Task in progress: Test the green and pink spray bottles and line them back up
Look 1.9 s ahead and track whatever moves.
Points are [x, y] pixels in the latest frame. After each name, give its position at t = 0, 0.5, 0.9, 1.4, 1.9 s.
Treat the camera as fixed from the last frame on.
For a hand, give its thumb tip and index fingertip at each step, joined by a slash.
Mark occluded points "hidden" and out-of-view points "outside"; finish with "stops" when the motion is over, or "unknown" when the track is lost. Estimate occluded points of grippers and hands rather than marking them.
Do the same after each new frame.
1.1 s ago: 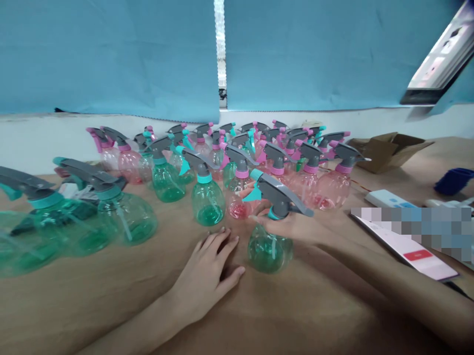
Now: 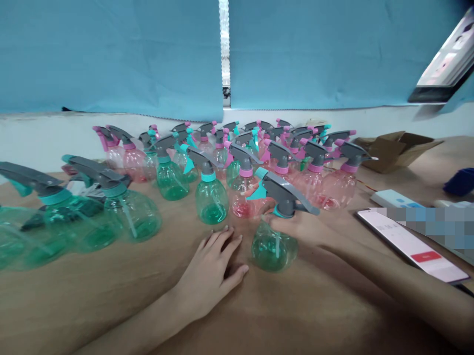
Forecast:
right hand: [267, 218]/[257, 214] [267, 218]/[261, 217] [264, 218]/[268, 220] [263, 217]/[272, 219] [262, 218]/[263, 220]

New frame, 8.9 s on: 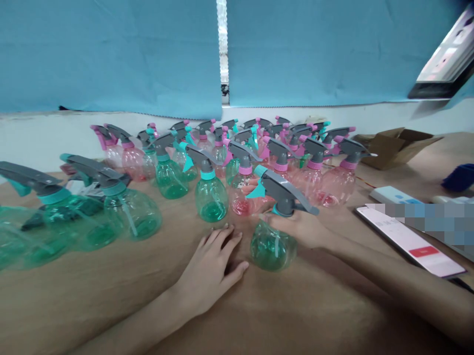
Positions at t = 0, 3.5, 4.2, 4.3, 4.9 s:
green spray bottle with grey head: [276, 230] hidden [142, 267] [128, 261] [150, 213]
left hand: [245, 264]/[243, 236] [247, 277]/[244, 237] [182, 263]/[168, 231] [170, 257]/[158, 227] [174, 219]/[158, 198]

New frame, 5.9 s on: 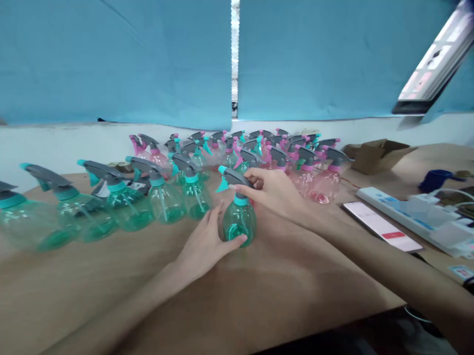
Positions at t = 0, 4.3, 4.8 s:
green spray bottle with grey head: [239, 215] [273, 214] [273, 214]
left hand: [244, 236]/[225, 202] [259, 242]/[251, 220] [259, 242]/[251, 221]
right hand: [234, 187]/[246, 190] [265, 198]/[265, 203] [267, 199]/[264, 200]

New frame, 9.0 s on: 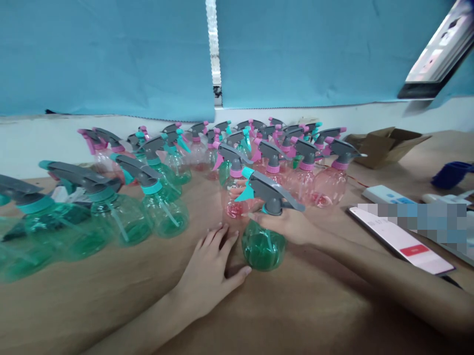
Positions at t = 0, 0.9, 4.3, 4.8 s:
left hand: [247, 268]/[238, 236] [247, 268]/[239, 237] [229, 268]/[228, 242] [225, 269]/[225, 244]
right hand: [252, 215]/[258, 224] [250, 215]/[254, 225] [247, 217]/[247, 215] [250, 217]/[249, 219]

